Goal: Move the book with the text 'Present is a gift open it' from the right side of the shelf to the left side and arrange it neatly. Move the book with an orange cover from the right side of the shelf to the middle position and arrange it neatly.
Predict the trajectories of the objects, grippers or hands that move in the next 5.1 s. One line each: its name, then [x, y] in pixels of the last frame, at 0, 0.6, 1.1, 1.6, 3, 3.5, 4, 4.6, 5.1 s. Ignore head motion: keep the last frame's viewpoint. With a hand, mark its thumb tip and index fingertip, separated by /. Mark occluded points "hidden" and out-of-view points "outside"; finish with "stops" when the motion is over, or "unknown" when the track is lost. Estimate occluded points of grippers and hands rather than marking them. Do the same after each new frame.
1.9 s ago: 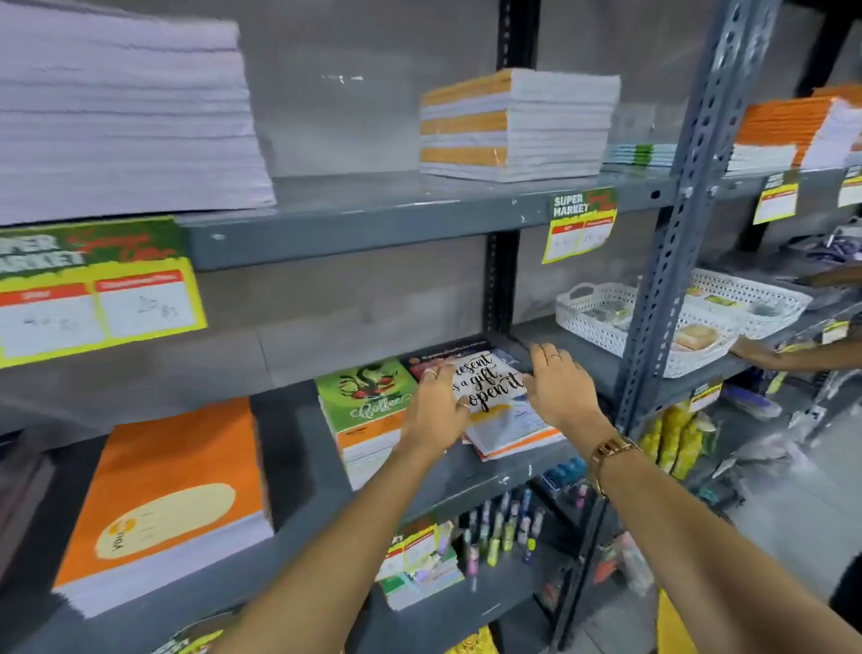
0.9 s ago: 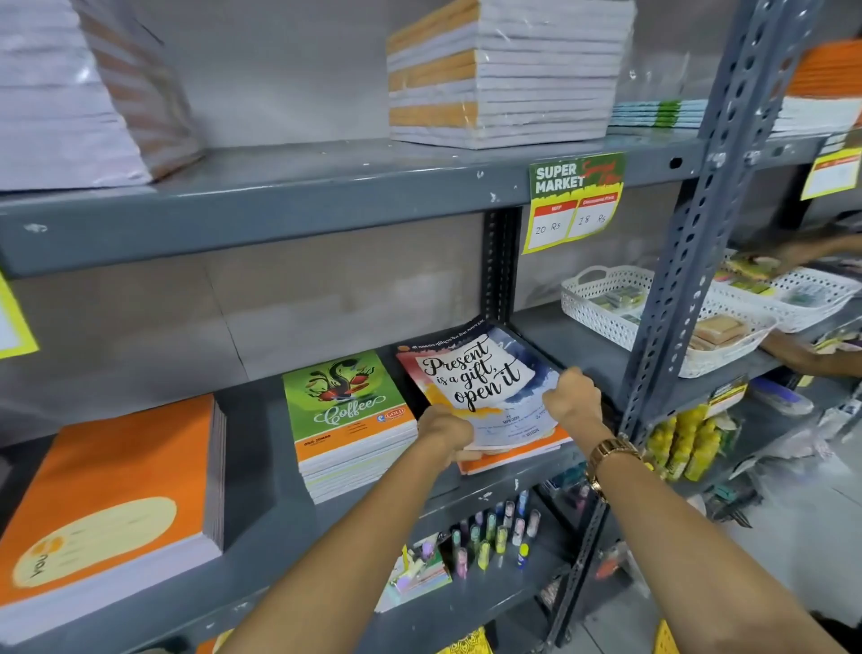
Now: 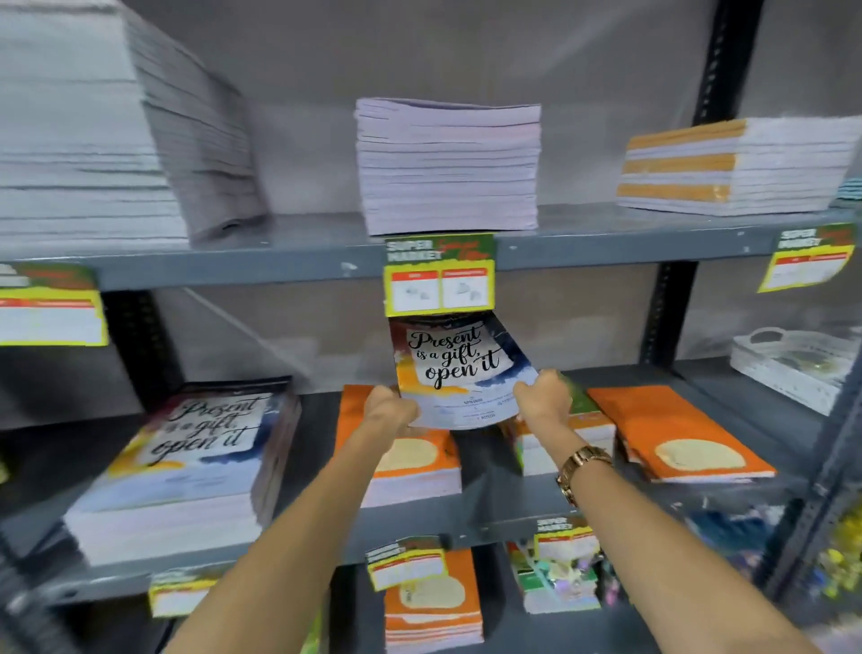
'Present is a gift open it' book: [458, 367] [256, 401] [230, 433] [208, 435] stops
orange cover notebook: [673, 432] [673, 432] [673, 432] [673, 432] [676, 425] [688, 399] [593, 373] [406, 399] [395, 424]
left hand: [408, 415]/[401, 401] [125, 464]/[128, 464] [89, 485]/[95, 478] [245, 425]/[241, 402] [666, 452]/[669, 459] [667, 443]/[658, 440] [558, 412]/[557, 409] [361, 432]/[361, 437] [356, 460]/[345, 449]
right hand: [523, 387]/[534, 388] [275, 436]/[301, 429] [241, 475]/[248, 484] [340, 427]/[342, 405] [722, 457]/[747, 468] [772, 425]/[774, 422] [666, 403]/[667, 401] [447, 429]/[456, 427] [454, 438]/[464, 440]

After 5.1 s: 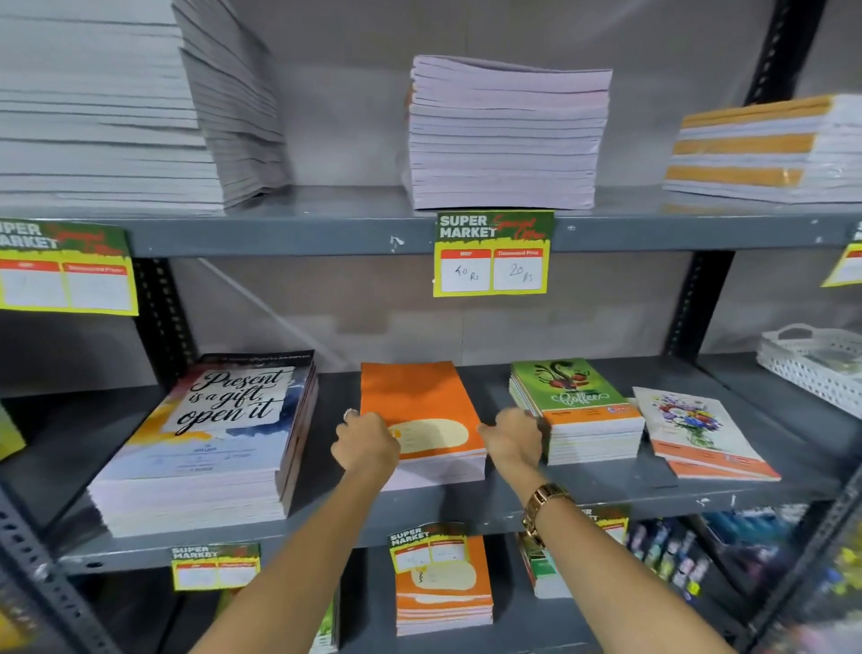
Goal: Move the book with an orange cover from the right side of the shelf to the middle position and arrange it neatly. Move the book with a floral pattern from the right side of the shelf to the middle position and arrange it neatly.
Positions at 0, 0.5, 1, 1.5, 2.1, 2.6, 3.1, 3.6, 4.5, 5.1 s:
floral cover notebook: [695, 425] [695, 425] [695, 425] [713, 414] [672, 361] [581, 381] [584, 380] [584, 380] [584, 380] hidden
floral cover notebook: [707, 471] [707, 471] [707, 471] [707, 471] [707, 471] [707, 471] [707, 471] [725, 427] [676, 351] [612, 374]
left hand: [382, 442]/[370, 431] [550, 404]/[554, 382] [654, 471]/[647, 445] [655, 492]/[647, 457] [603, 493]/[603, 463] [579, 503]/[584, 471] [624, 496]/[628, 468] [649, 497]/[650, 460] [625, 497]/[619, 467] [564, 443]/[550, 452]
right hand: [481, 424]/[491, 427] [648, 413]/[646, 398] [715, 449]/[755, 463] [745, 451]/[750, 458] [708, 395]/[702, 386] [615, 398]/[625, 406] [704, 436]/[723, 434] [720, 467]/[764, 461] [685, 365]/[691, 367] [615, 393]/[629, 393]

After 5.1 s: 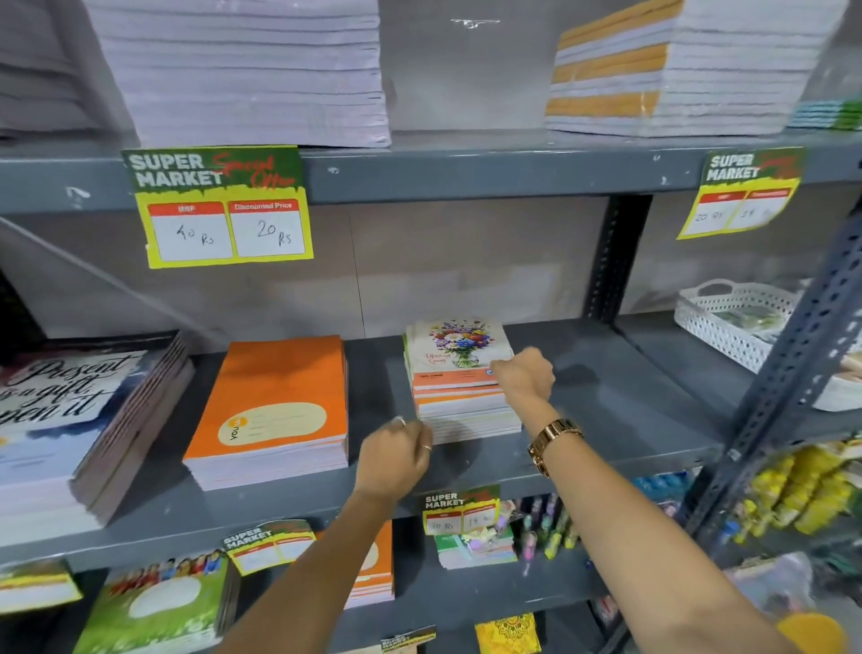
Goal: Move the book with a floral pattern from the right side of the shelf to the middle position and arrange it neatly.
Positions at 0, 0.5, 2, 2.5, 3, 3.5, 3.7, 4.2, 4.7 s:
left hand: [427, 425]/[418, 434] [422, 392]/[417, 369] [437, 408]/[423, 380] [442, 402]/[422, 371] [439, 399]/[426, 375] [434, 404]/[426, 379] [431, 403]/[425, 381] [422, 404]/[423, 383] [400, 411]/[384, 377]
right hand: [495, 365]/[514, 364] [525, 376]/[509, 381] [515, 381]/[519, 363] [511, 380]/[507, 353] [497, 388]/[488, 365] [499, 393]/[491, 373] [501, 394]/[492, 373] [502, 389]/[488, 365] [450, 398]/[446, 367]

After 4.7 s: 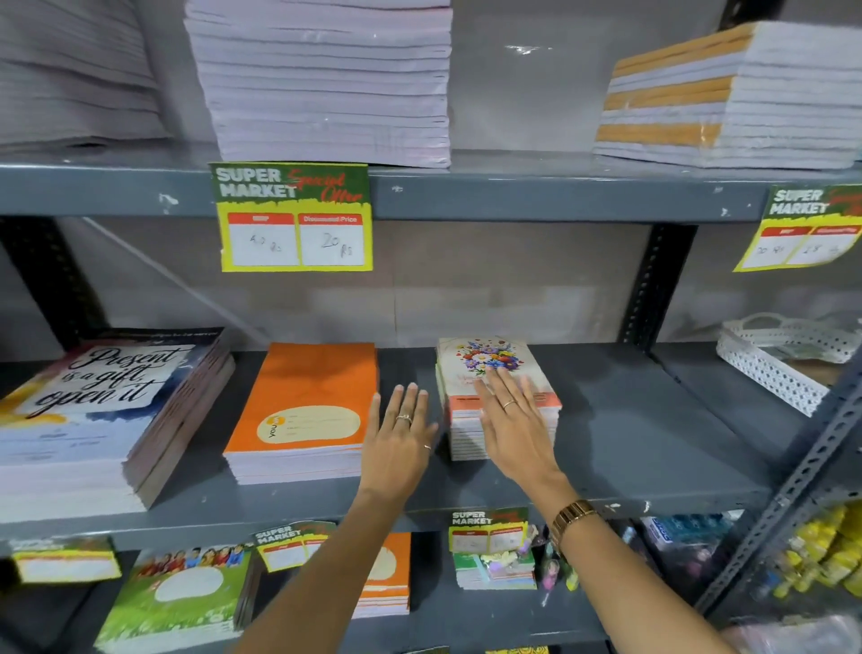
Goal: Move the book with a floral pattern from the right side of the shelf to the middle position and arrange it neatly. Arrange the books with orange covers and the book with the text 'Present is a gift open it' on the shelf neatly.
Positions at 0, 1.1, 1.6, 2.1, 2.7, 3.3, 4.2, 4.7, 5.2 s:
left hand: [434, 424]/[420, 388] [279, 448]/[281, 417] [264, 448]/[281, 410] [276, 448]/[278, 410] [277, 451]/[280, 413] [276, 450]/[277, 411] [275, 446]/[275, 406] [93, 480]/[116, 407] [7, 479]/[23, 426]
right hand: [485, 415]/[482, 383] [312, 448]/[325, 411] [318, 449]/[332, 407] [322, 446]/[333, 409] [326, 450]/[333, 412] [329, 451]/[331, 412] [316, 449]/[328, 406] [184, 456]/[198, 398] [67, 467]/[99, 412]

